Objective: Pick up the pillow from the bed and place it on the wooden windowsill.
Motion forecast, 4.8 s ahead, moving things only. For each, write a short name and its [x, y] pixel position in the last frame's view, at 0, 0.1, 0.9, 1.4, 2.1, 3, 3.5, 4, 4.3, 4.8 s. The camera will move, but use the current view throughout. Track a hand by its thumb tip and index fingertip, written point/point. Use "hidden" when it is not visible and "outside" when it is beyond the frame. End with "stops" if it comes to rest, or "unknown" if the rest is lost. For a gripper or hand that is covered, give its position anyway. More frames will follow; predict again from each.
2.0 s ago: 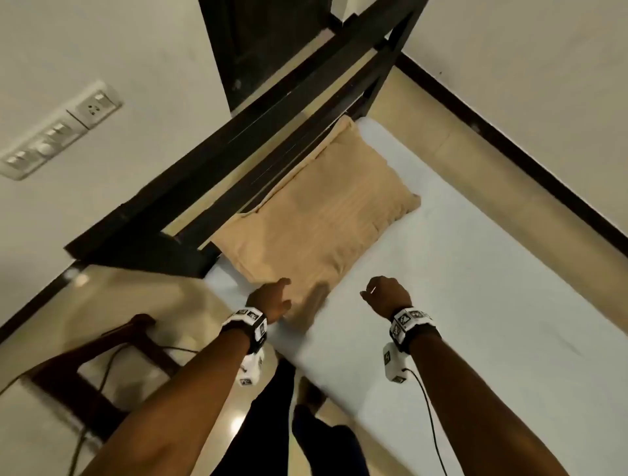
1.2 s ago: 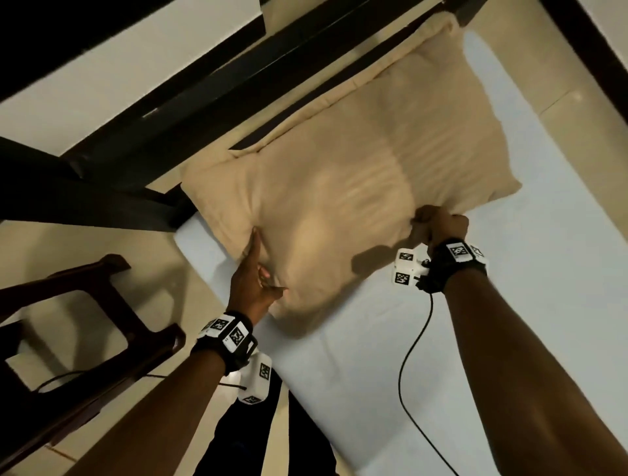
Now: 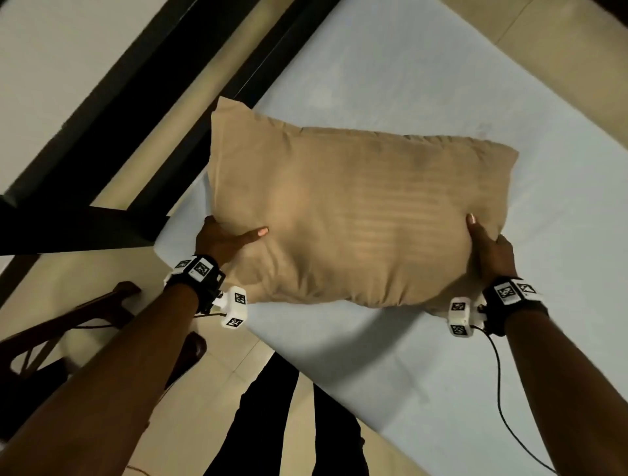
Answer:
tan pillow: [361, 216] [360, 217] outside outside outside outside outside outside outside hidden
left hand: [264, 229]/[226, 217] [265, 228]/[231, 217] [345, 367]/[269, 248] outside unknown
right hand: [474, 218]/[479, 228] [474, 224]/[479, 228] outside unknown

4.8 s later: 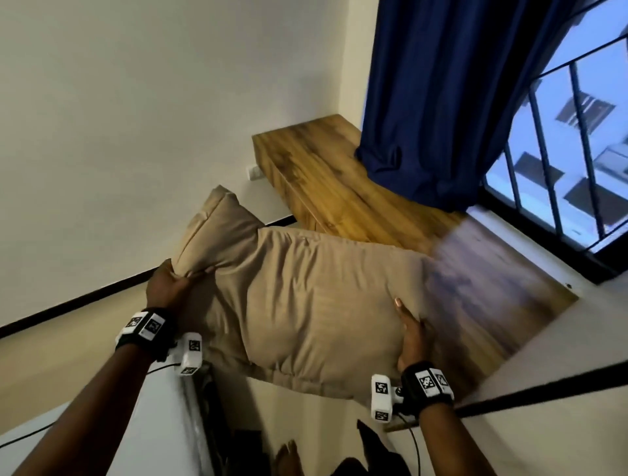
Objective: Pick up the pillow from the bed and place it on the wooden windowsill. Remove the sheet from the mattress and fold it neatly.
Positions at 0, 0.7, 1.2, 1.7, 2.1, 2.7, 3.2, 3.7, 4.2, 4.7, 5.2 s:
tan pillow: [304, 306] [405, 227] [396, 228] [395, 231] [393, 233] [393, 233] [393, 233] hidden hidden hidden hidden
left hand: [210, 268]/[189, 270] [357, 161]/[340, 157] [369, 210]/[361, 184] [368, 212]/[370, 185] [362, 217]/[354, 188] [337, 246]/[328, 220] [204, 346]/[190, 346] outside outside unknown
right hand: [394, 301]/[403, 304] [488, 242]/[478, 258] [423, 231]/[448, 244] [412, 233]/[443, 234] [410, 238]/[442, 235] [395, 258]/[414, 247] [286, 314]/[282, 308] outside outside outside unknown

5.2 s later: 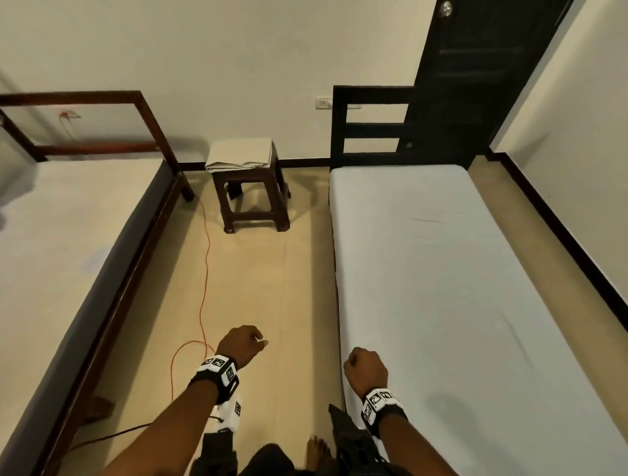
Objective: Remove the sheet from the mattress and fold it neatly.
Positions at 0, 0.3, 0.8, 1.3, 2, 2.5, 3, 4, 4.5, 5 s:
light blue bed sheet: [437, 290] [437, 290] [437, 290] [437, 290] [437, 290] [437, 290] [437, 290] [392, 180] [391, 176] [393, 166]
left hand: [267, 343]/[260, 343] [269, 278]/[265, 281] [289, 209]/[286, 209] [302, 168]/[299, 168] [320, 146]/[319, 145] [342, 168]/[340, 167] [341, 185]/[341, 181] [342, 175]/[338, 178] [349, 172]/[344, 171] [352, 168]/[346, 167]
right hand: [349, 362]/[349, 364] [345, 296]/[347, 298] [334, 218]/[335, 221] [332, 176]/[332, 178] [344, 148]/[344, 152] [345, 169]/[348, 172] [348, 187]/[348, 185] [347, 179]/[349, 177] [350, 182]/[353, 178] [358, 188]/[360, 188]

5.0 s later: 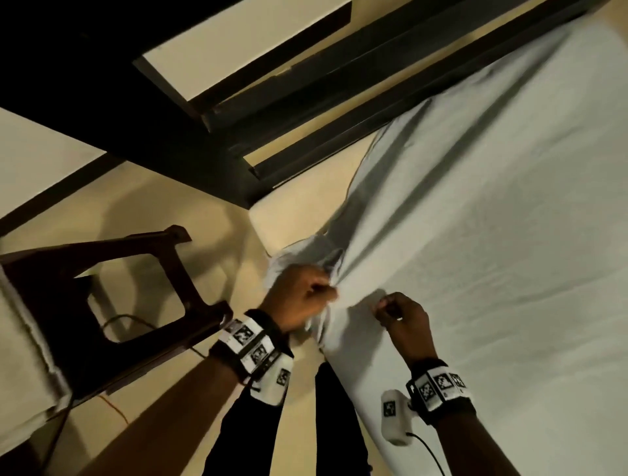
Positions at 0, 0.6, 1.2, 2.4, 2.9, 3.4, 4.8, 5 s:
light blue bed sheet: [510, 280] [540, 304] [525, 331] [549, 275] [594, 271] [590, 321] [626, 446] [626, 446]
left hand: [335, 288]/[317, 302] [343, 297]/[320, 322] [260, 248]/[251, 258] [466, 129]/[459, 114] [514, 148]/[506, 136] [407, 211]/[393, 208] [402, 261]/[396, 227] [357, 341]/[316, 315]
right hand: [373, 310]/[379, 311] [330, 320]/[326, 323] [327, 310]/[328, 318] [471, 198]/[478, 198] [538, 95]/[530, 122] [466, 238]/[454, 261] [491, 358]/[480, 373] [413, 418]/[421, 435]

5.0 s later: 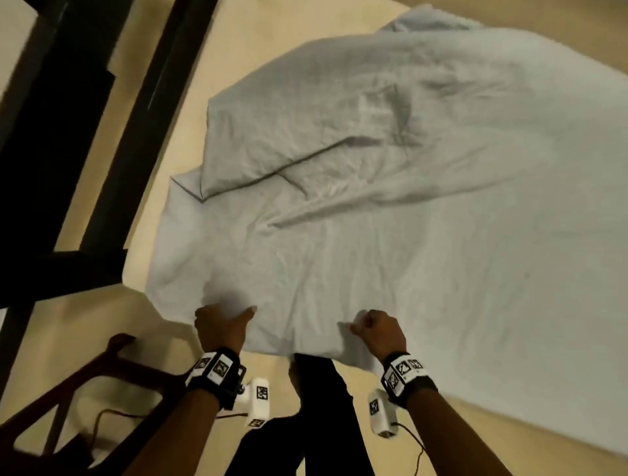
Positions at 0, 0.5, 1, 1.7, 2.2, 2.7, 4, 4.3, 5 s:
light blue bed sheet: [471, 226] [455, 236] [514, 257] [524, 254] [518, 264] [539, 250] [602, 285] [625, 284] [600, 260]
left hand: [260, 307]/[224, 314] [277, 332]/[273, 338] [294, 326]/[297, 329] [450, 388]/[449, 405] [471, 401]/[475, 431] [481, 365]/[488, 390] outside outside [626, 367]/outside
right hand: [346, 325]/[362, 331] [355, 354]/[358, 349] [390, 354]/[398, 352] [501, 389]/[501, 389] [505, 415]/[497, 407] [548, 391]/[542, 390] outside outside outside

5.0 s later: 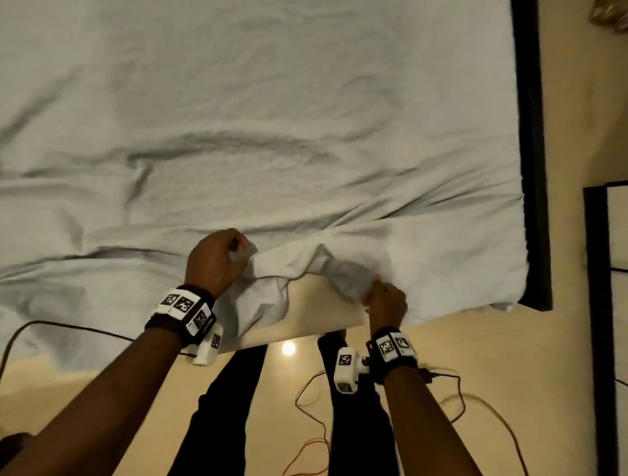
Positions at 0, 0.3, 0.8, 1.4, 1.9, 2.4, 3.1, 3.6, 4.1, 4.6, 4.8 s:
light blue bed sheet: [226, 152] [255, 152] [280, 150] [180, 120] [218, 112] [233, 110] [96, 119] [126, 126] [55, 130] outside outside
left hand: [247, 260]/[246, 250] [381, 283]/[374, 239] [354, 278]/[346, 278] [139, 238]/[141, 245] [378, 145]/[354, 118] [414, 132]/[393, 145] [166, 236]/[162, 234] [276, 127]/[261, 109] [252, 236]/[251, 239] [114, 342]/[119, 340] [105, 312]/[110, 311]
right hand: [377, 276]/[367, 296] [453, 280]/[434, 299] [435, 230]/[440, 253] [222, 244]/[238, 261] [443, 139]/[438, 160] [454, 61]/[443, 78] [288, 188]/[290, 210] [316, 121]/[329, 143] [276, 89]/[284, 96] [222, 252]/[227, 242] [219, 176]/[235, 175]

